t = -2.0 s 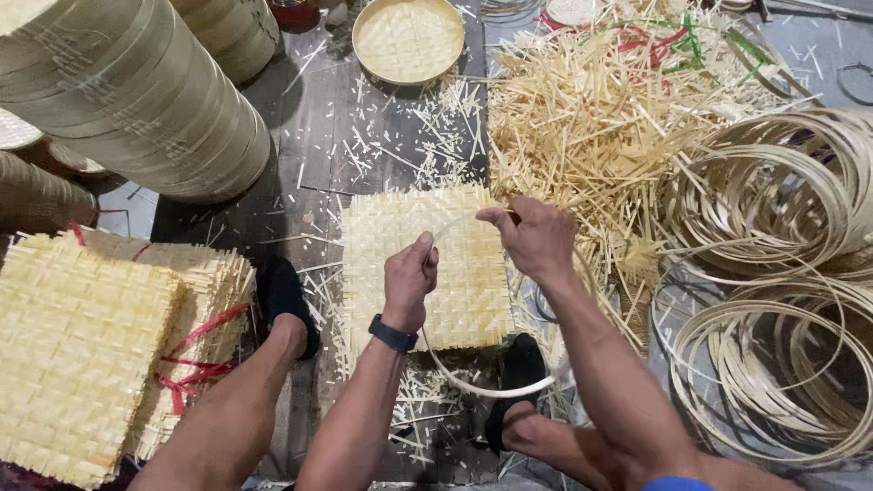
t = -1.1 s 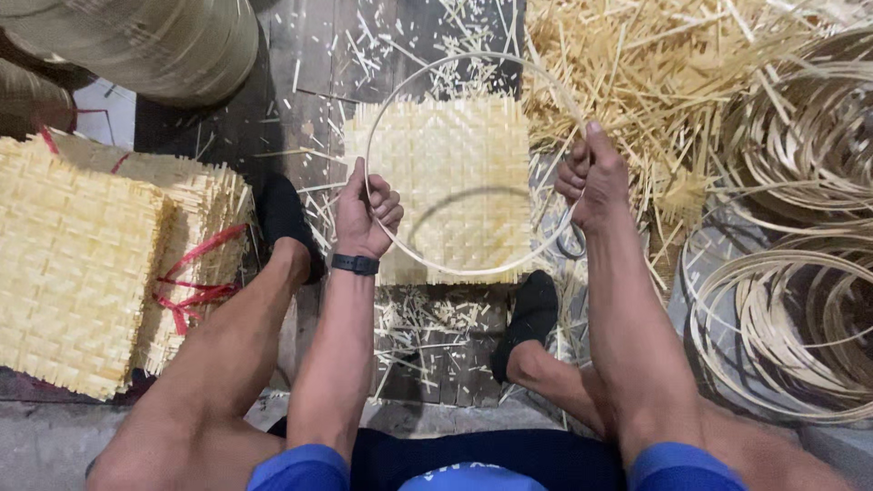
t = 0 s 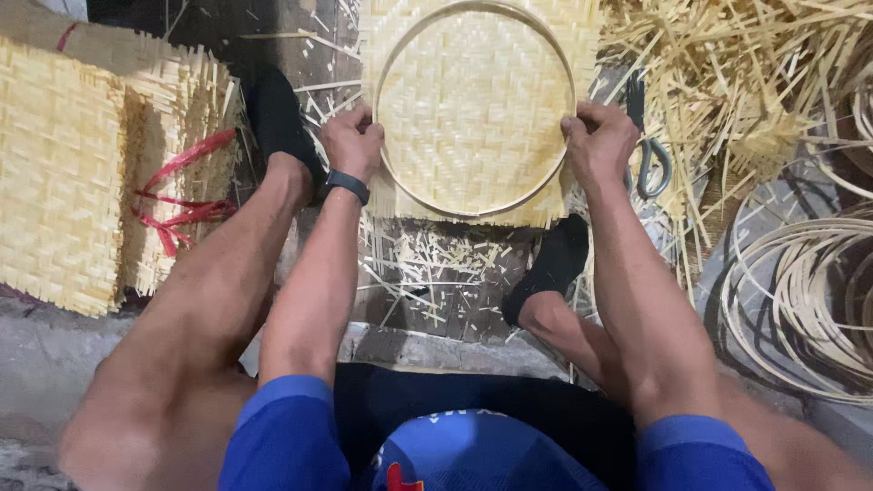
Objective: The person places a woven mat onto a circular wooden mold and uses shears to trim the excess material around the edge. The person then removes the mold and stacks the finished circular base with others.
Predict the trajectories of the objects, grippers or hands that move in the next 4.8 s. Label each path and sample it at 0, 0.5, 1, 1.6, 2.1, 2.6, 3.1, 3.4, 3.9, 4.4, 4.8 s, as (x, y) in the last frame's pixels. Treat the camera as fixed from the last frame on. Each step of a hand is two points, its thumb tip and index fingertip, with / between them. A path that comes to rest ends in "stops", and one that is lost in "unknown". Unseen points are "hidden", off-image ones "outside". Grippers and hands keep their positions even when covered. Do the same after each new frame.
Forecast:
thin bamboo hoop: (473, 109) (480, 111) (480, 113) (480, 110) (444, 82) (530, 275) (513, 218) (512, 178) (487, 163) (471, 119) (478, 120)
left hand: (376, 127)/(374, 113) (387, 128)/(382, 113) (388, 128)/(380, 114) (376, 108)/(368, 100) (349, 105)/(387, 132) (445, 127)/(446, 177) (423, 122)/(423, 168) (374, 113)/(384, 165) (342, 61)/(333, 113) (364, 109)/(360, 101) (384, 135)/(379, 120)
right hand: (571, 120)/(577, 105) (576, 117)/(581, 104) (577, 119)/(583, 108) (586, 109)/(588, 102) (533, 131)/(633, 77) (462, 160)/(539, 130) (540, 92)/(586, 137) (671, 63)/(629, 81) (659, 104)/(626, 145) (576, 131)/(582, 119) (576, 134)/(579, 122)

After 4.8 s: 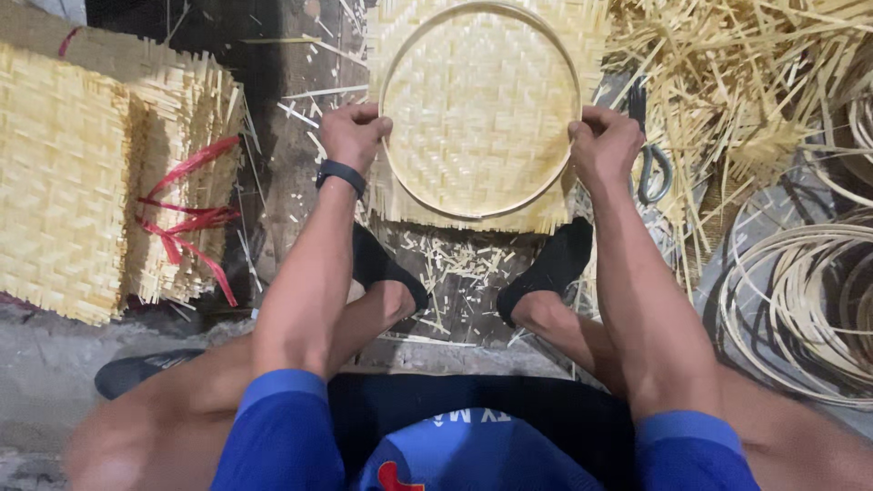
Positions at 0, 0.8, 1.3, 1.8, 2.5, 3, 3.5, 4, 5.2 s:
thin bamboo hoop: (480, 110) (479, 117) (479, 119) (483, 116) (492, 121) (479, 123) (475, 140) (475, 137) (484, 144)
woven bamboo mat: (483, 109) (483, 109) (483, 109) (486, 106) (492, 116) (479, 119) (475, 137) (475, 134) (488, 136)
left hand: (385, 125)/(380, 110) (387, 133)/(379, 121) (397, 110)/(380, 83) (482, 11)/(479, 9) (490, 8)/(482, 22) (482, 21)/(457, 35) (474, 30)/(450, 40) (476, 20)/(450, 36) (384, 80)/(392, 102)
right hand: (578, 124)/(582, 112) (580, 117)/(582, 110) (550, 134)/(567, 106) (437, 218)/(443, 164) (524, 28)/(531, 9) (568, 44)/(567, 61) (559, 44)/(558, 64) (542, 16)/(543, 28) (422, 182)/(426, 133)

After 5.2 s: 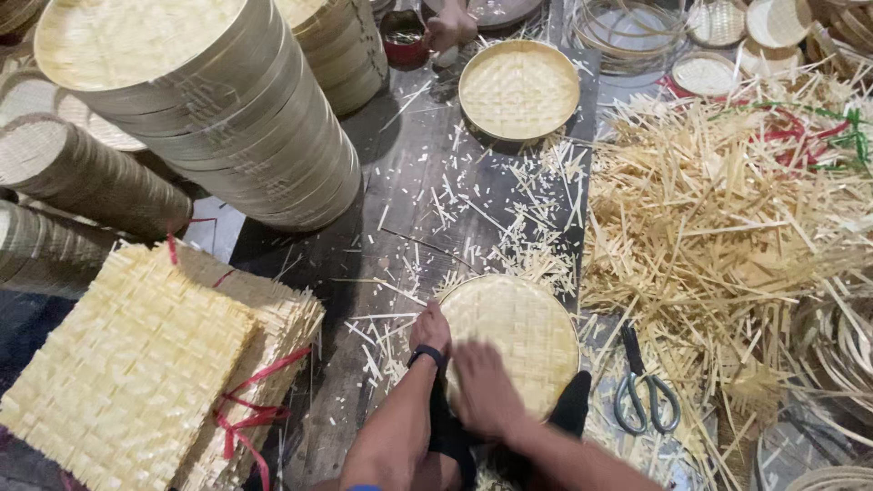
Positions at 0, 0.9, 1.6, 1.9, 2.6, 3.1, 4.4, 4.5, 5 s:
thin bamboo hoop: (507, 352) (498, 330) (510, 310) (514, 349) (521, 358) (516, 362) (516, 351) stops
woven bamboo mat: (510, 348) (498, 327) (507, 310) (511, 346) (521, 355) (516, 359) (515, 351) stops
round wooden mold: hidden hidden (505, 373) (514, 347) (520, 356) (516, 362) (516, 351) stops
metal shears: (640, 379) (640, 379) (640, 379) (640, 379) (640, 379) (622, 360) (600, 351) (599, 370) (605, 369)
left hand: (429, 300)/(433, 315) (428, 329)/(404, 314) (405, 295)/(421, 296) (436, 312)/(441, 303) (487, 365)/(482, 323) (559, 354)/(499, 317) (537, 396)/(546, 342) stops
right hand: (456, 384)/(461, 344) (588, 390)/(600, 373) (616, 332)/(596, 315) (600, 344)/(583, 339) (540, 357)/(531, 320) (617, 399)/(644, 387) (605, 369)/(624, 362) (601, 378)/(621, 362) (597, 380)/(620, 389)

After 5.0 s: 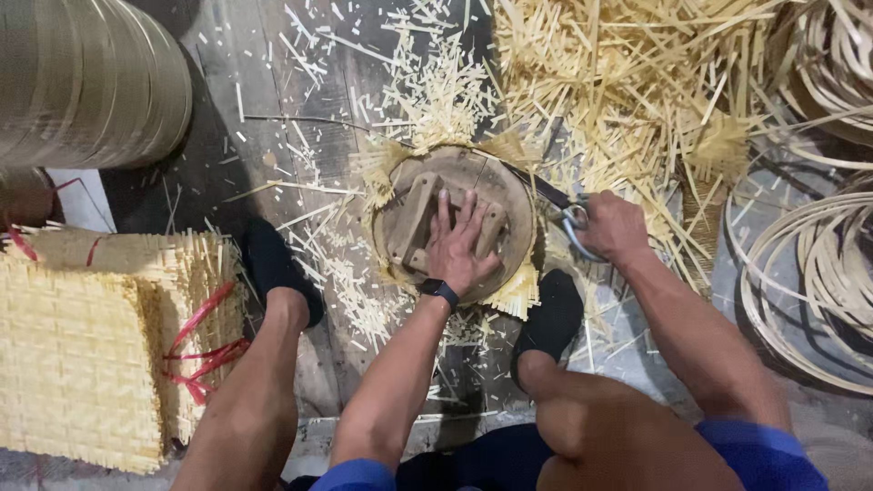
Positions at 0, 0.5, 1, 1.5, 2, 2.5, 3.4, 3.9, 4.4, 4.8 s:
thin bamboo hoop: (453, 224) (453, 233) (448, 235) (450, 241) (454, 243) (451, 242) (456, 249) (445, 245) stops
woven bamboo mat: (453, 224) (453, 233) (448, 235) (450, 241) (454, 243) (451, 242) (456, 249) (445, 245) stops
round wooden mold: (453, 224) (453, 233) (448, 235) (450, 241) (454, 243) (451, 242) (456, 249) (445, 245) stops
metal shears: (562, 205) (554, 193) (532, 193) (555, 189) (570, 235) (550, 215) (523, 184) (521, 185) (498, 184) (507, 190)
left hand: (492, 260)/(484, 204) (481, 277)/(492, 221) (501, 241)/(449, 212) (497, 271)/(461, 221) (497, 266)/(464, 222) (497, 273)/(463, 224) (472, 304)/(477, 244) (498, 244)/(441, 208) (493, 271)/(458, 213) (485, 292)/(476, 225)
right hand: (554, 220)/(584, 220) (555, 204)/(577, 194) (539, 204)/(550, 180) (549, 201)/(583, 177) (568, 247)/(596, 228) (555, 234)/(572, 212) (550, 195)/(564, 180) (530, 202)/(557, 173) (528, 195)/(542, 171) (524, 199)/(539, 177)

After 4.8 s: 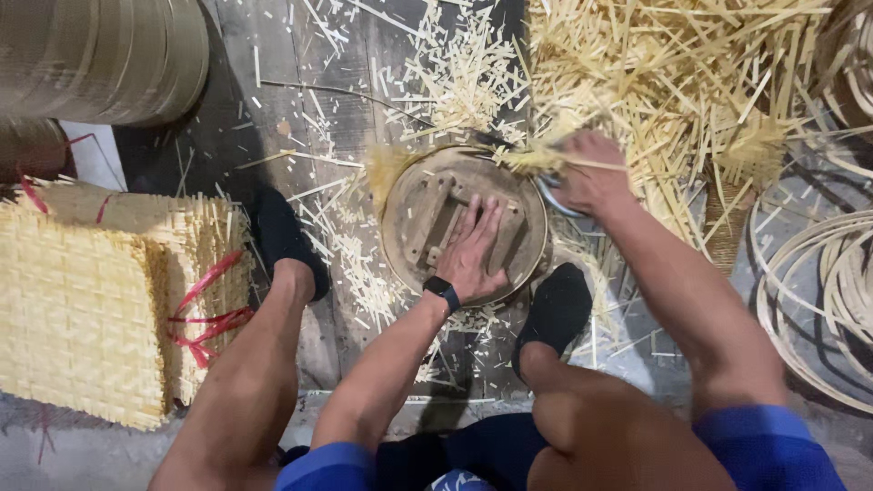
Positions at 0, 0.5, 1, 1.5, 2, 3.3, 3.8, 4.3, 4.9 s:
metal shears: (537, 169) (534, 169) (550, 187) (529, 163) (533, 166) (526, 162) (649, 164) (680, 89) (634, 157)
left hand: (499, 273)/(498, 204) (519, 217)/(462, 200) (522, 241)/(477, 205) (524, 243)/(477, 205) (513, 266)/(483, 215) (462, 304)/(490, 249) (469, 282)/(491, 236) (483, 257)/(492, 237) (489, 139)/(484, 130)
right hand: (549, 180)/(567, 158) (550, 185)/(564, 153) (552, 205)/(584, 187) (551, 179)/(574, 169) (550, 176)/(576, 168) (549, 173)/(564, 158) (618, 175)/(630, 175) (655, 100)/(676, 127) (541, 186)/(547, 186)

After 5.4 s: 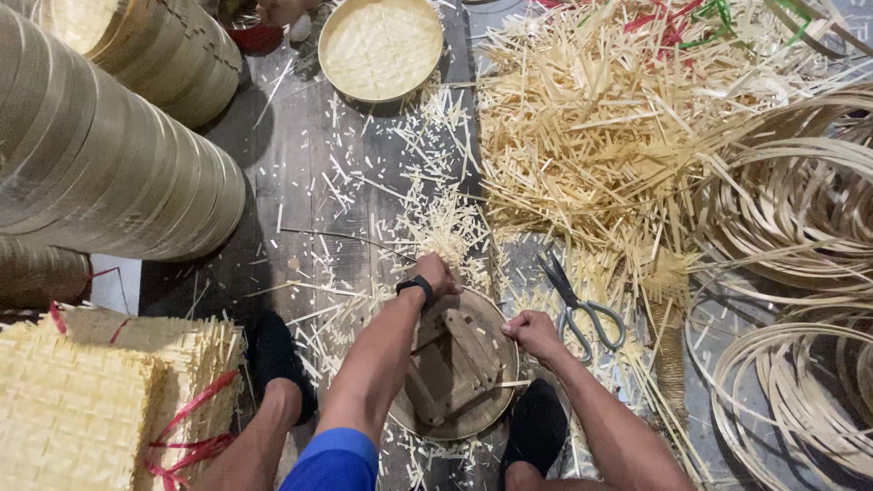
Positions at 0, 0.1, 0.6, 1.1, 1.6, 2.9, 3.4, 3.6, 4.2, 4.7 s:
thin bamboo hoop: (447, 363) (447, 362) (439, 359) (442, 337) (440, 338) (399, 299) (395, 252) (378, 111) (346, 34) (346, 34)
woven bamboo mat: hidden hidden hidden hidden hidden (399, 299) (395, 252) (378, 111) (346, 34) (346, 34)
round wooden mold: (450, 363) (450, 363) (450, 363) (450, 363) (450, 363) (497, 352) (531, 368) (535, 371) (450, 321) (418, 307)
left hand: (458, 291)/(448, 283) (448, 289)/(442, 282) (380, 320)/(375, 325) (425, 403)/(419, 399) (429, 407)/(430, 415) (345, 311)/(352, 319) (364, 306)/(374, 302) (350, 185)/(370, 186) (187, 393)/(161, 364) (135, 428)/(105, 409)
right hand: (504, 328)/(510, 331) (504, 329)/(509, 331) (506, 349)/(510, 352) (511, 339)/(515, 342) (509, 336)/(513, 339) (560, 336)/(527, 317) (587, 356)/(559, 341) (586, 353)/(556, 339) (523, 321)/(491, 319) (473, 362)/(463, 366)

